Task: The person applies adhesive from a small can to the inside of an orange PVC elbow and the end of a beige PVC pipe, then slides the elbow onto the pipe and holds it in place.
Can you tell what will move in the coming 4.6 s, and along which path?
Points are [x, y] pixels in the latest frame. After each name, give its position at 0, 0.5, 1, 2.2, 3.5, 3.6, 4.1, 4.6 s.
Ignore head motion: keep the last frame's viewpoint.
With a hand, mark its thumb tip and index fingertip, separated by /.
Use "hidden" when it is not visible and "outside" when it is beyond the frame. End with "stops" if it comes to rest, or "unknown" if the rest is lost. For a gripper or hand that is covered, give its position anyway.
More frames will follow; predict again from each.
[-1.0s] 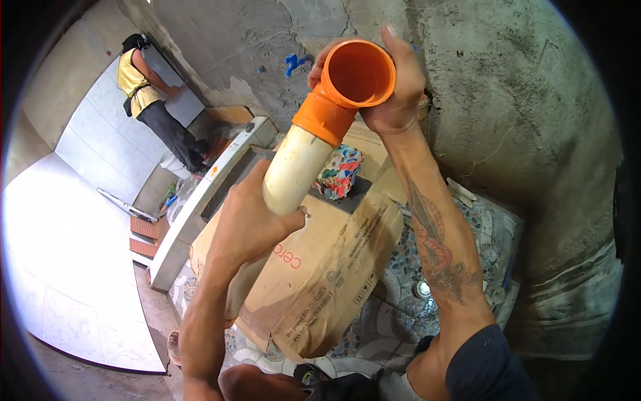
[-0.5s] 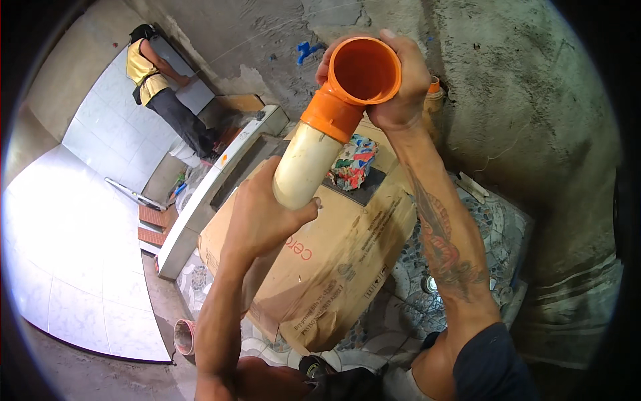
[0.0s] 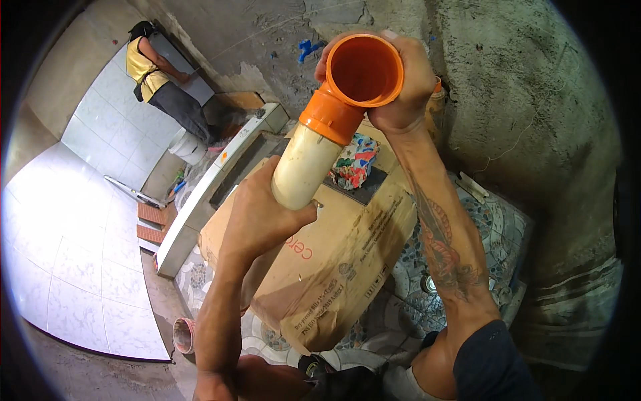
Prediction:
beige PVC pipe with orange elbow: [304, 168] [299, 176] [297, 175] [296, 175] [250, 316] [252, 315] [253, 312] [240, 304]
left hand: [310, 204]/[297, 170] [307, 213]/[295, 177] [306, 209]/[289, 177] [306, 206]/[288, 174] [255, 348]/[258, 323] [257, 345]/[259, 320] [254, 344]/[264, 323] [235, 340]/[235, 307]
right hand: [375, 44]/[358, 36] [331, 66]/[346, 38] [326, 68]/[338, 40] [332, 54]/[349, 33] [268, 239]/[259, 248] [271, 238]/[263, 249] [284, 242]/[271, 249] [255, 223]/[248, 233]

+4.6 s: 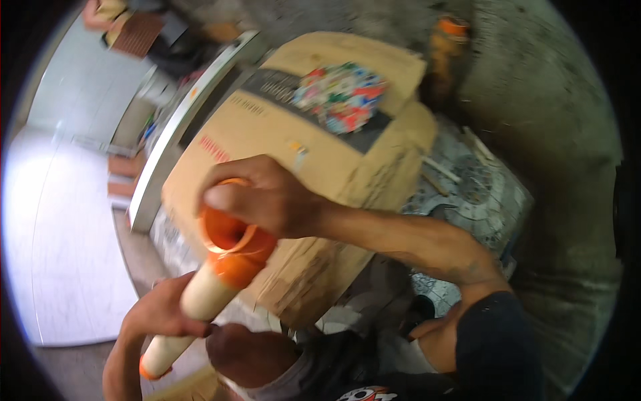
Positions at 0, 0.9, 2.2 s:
beige PVC pipe with orange elbow: [209, 292] outside hidden
right hand: [215, 189]/[208, 202] outside [466, 115]/[463, 116]

